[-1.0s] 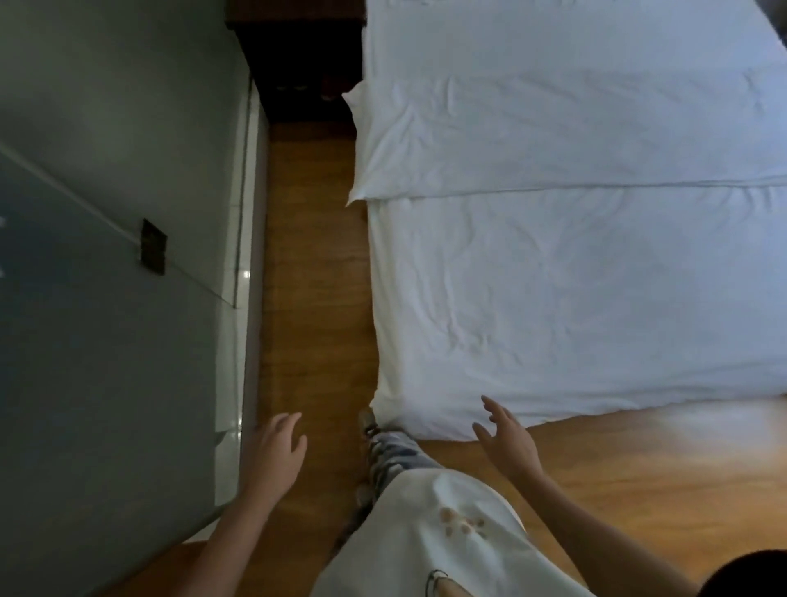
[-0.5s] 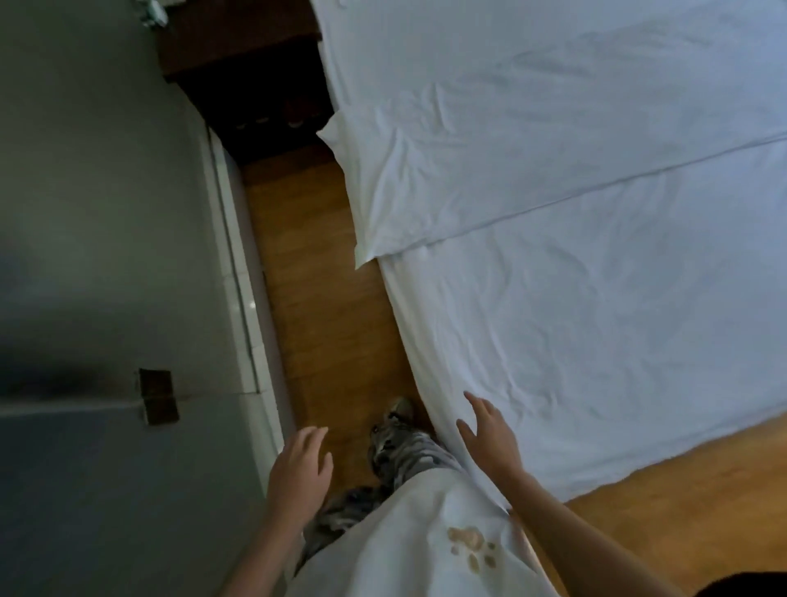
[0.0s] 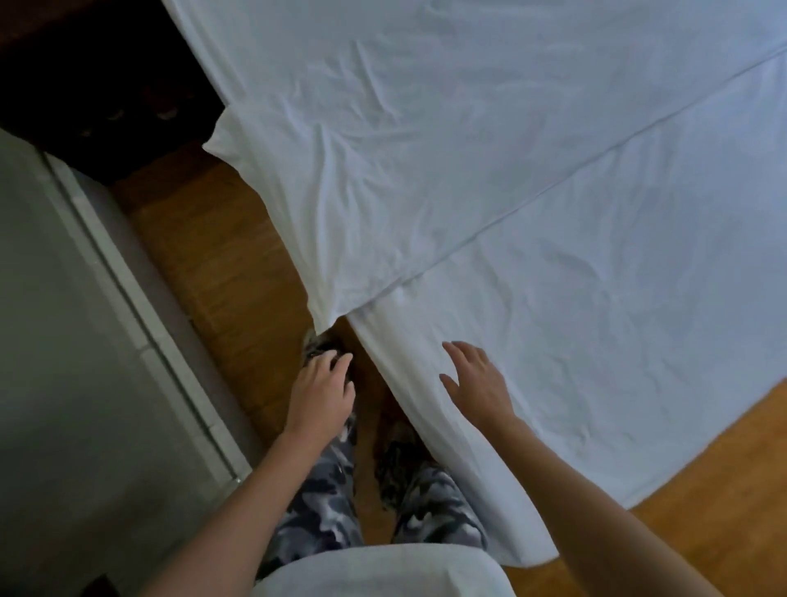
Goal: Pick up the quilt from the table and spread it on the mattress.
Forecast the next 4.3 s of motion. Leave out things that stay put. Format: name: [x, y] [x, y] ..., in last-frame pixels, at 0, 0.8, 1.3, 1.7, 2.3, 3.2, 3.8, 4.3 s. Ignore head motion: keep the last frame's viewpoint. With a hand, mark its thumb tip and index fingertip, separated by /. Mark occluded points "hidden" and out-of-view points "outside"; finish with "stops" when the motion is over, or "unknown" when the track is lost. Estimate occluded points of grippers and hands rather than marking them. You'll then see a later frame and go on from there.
white quilt: [529, 172] [452, 192] [455, 196] [439, 202] [389, 158] [418, 159] [441, 188] [525, 179]
left hand: [351, 377]/[345, 349] [356, 279]/[368, 263] [399, 311]/[384, 302] [328, 123]/[328, 97] [239, 163]/[238, 176] [288, 108]/[288, 95] [329, 171]/[334, 148] [299, 257]/[326, 242]
right hand: [442, 374]/[446, 342] [414, 247]/[403, 244] [422, 303]/[407, 285] [439, 145]/[461, 133] [247, 161]/[247, 140] [348, 117]/[364, 95] [418, 230]/[445, 227] [404, 294]/[430, 283]

